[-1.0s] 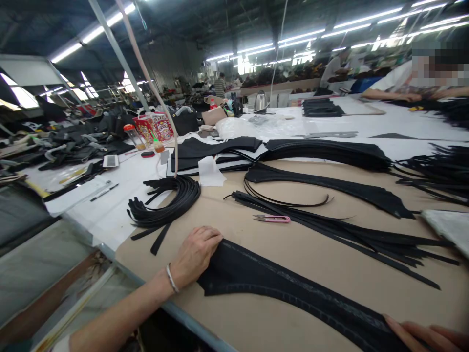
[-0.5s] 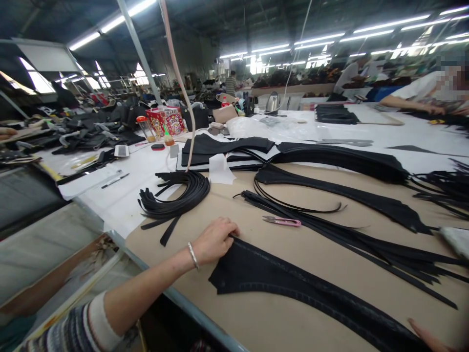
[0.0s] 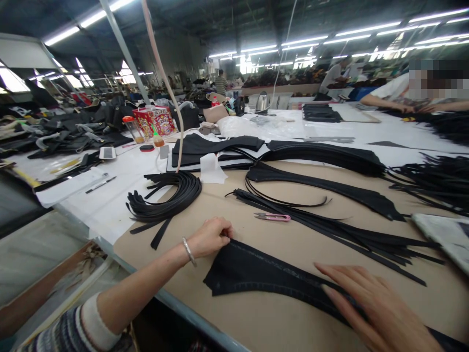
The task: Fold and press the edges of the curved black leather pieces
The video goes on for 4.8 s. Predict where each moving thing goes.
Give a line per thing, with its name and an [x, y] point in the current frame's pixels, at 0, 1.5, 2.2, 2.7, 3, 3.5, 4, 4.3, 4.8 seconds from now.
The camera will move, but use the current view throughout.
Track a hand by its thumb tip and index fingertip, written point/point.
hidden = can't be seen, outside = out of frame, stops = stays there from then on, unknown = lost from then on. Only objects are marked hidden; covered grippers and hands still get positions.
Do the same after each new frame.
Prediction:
curved black leather piece: [302, 286] [306, 285] [336, 296] [345, 301] [355, 305] [304, 290] [323, 297] [332, 302] [349, 309]
left hand: [226, 240]/[232, 241] [226, 250]/[230, 248] [231, 257]/[249, 252] [233, 259]/[255, 255] [236, 259]/[256, 257] [251, 263]/[275, 265] [283, 285]/[310, 280] [283, 284]/[316, 283] [310, 293]/[340, 296]
right hand: [317, 285]/[304, 264] [251, 259]/[243, 257] [259, 261]/[258, 262] [277, 269]/[274, 269] [291, 275]/[284, 275] [308, 286]/[301, 283] [323, 294]/[322, 296] [351, 308]/[349, 310] [380, 324]/[378, 327]

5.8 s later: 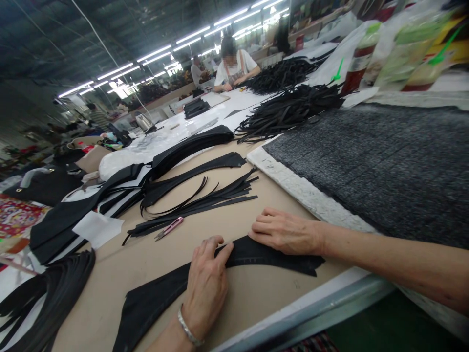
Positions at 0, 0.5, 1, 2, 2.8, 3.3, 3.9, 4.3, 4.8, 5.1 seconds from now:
curved black leather piece: [218, 254] [213, 262] [215, 261] [202, 266] [191, 274] [164, 225] [184, 171] [178, 168] [238, 167] [238, 167]
left hand: [217, 260]/[237, 242] [239, 253]/[253, 234] [245, 249]/[263, 229] [200, 275]/[201, 258] [136, 297]/[133, 286] [112, 240]/[114, 239] [150, 184]/[149, 177] unknown
right hand: [259, 239]/[254, 238] [269, 234]/[263, 233] [286, 232]/[274, 230] [270, 246]/[246, 240] [250, 245]/[240, 233] [242, 201]/[240, 202] [216, 151]/[214, 155] [235, 155]/[228, 156] outside unknown

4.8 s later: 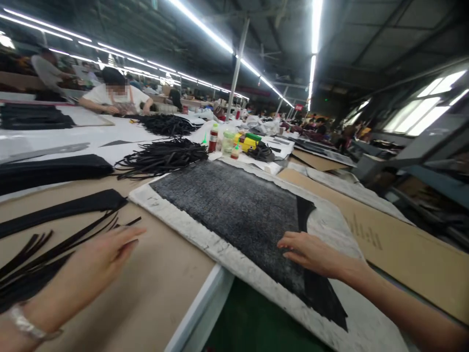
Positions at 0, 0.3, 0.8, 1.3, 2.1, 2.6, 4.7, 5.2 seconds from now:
curved black leather piece: [303, 225] [303, 225] [303, 225] [312, 238] [313, 239] [314, 241] [308, 235] [294, 209]
left hand: [158, 251]/[170, 238] [283, 300]/[303, 288] [304, 315]/[321, 299] [303, 312]/[319, 295] [303, 313]/[319, 296] [304, 315]/[319, 298] [330, 327]/[316, 299] [322, 316]/[313, 299]
right hand: [286, 253]/[280, 251] [338, 310]/[322, 286] [344, 317]/[339, 311] [340, 311]/[339, 314] [343, 305]/[339, 311] [349, 300]/[342, 305] [345, 211]/[342, 219] unknown

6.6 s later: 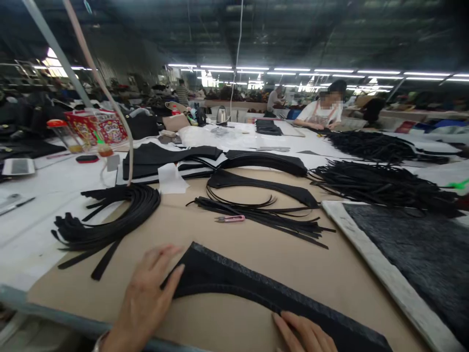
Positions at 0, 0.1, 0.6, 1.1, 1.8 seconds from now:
curved black leather piece: [267, 288] [262, 284] [255, 274] [254, 275] [249, 276]
thin black strip: hidden hidden hidden [256, 203] [260, 257]
left hand: [182, 268]/[181, 251] [195, 282]/[204, 270] [207, 271]/[213, 258] [234, 214]/[241, 206] [229, 243]/[227, 252]

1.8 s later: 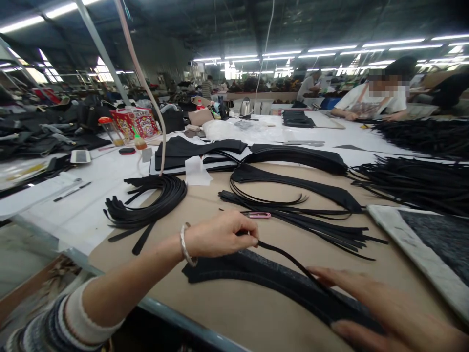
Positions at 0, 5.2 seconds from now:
thin black strip: [293, 260] [293, 270]
left hand: [259, 241]/[256, 250] [220, 232]/[211, 238]

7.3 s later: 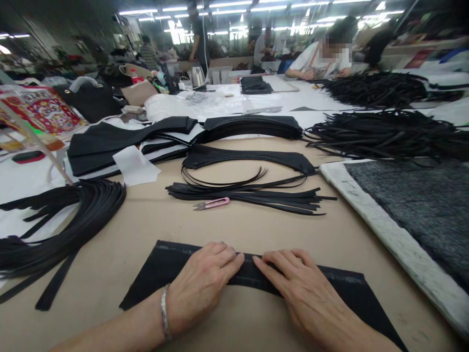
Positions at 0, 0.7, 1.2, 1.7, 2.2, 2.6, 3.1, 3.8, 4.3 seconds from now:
curved black leather piece: [249, 271] [263, 274] [234, 269] [220, 271] [237, 278] [241, 278] stops
thin black strip: [249, 255] [265, 260] [237, 257] [223, 257] [240, 264] [244, 265] stops
left hand: [236, 270]/[247, 262] [236, 271]/[255, 264] [162, 258]/[183, 248] [161, 248]/[170, 238] [155, 252]/[165, 252] [156, 254]/[163, 255] [151, 254]/[157, 261] [147, 268]/[159, 262] [134, 279]/[160, 259]
right hand: [285, 281]/[254, 265] [368, 299]/[321, 270] unknown

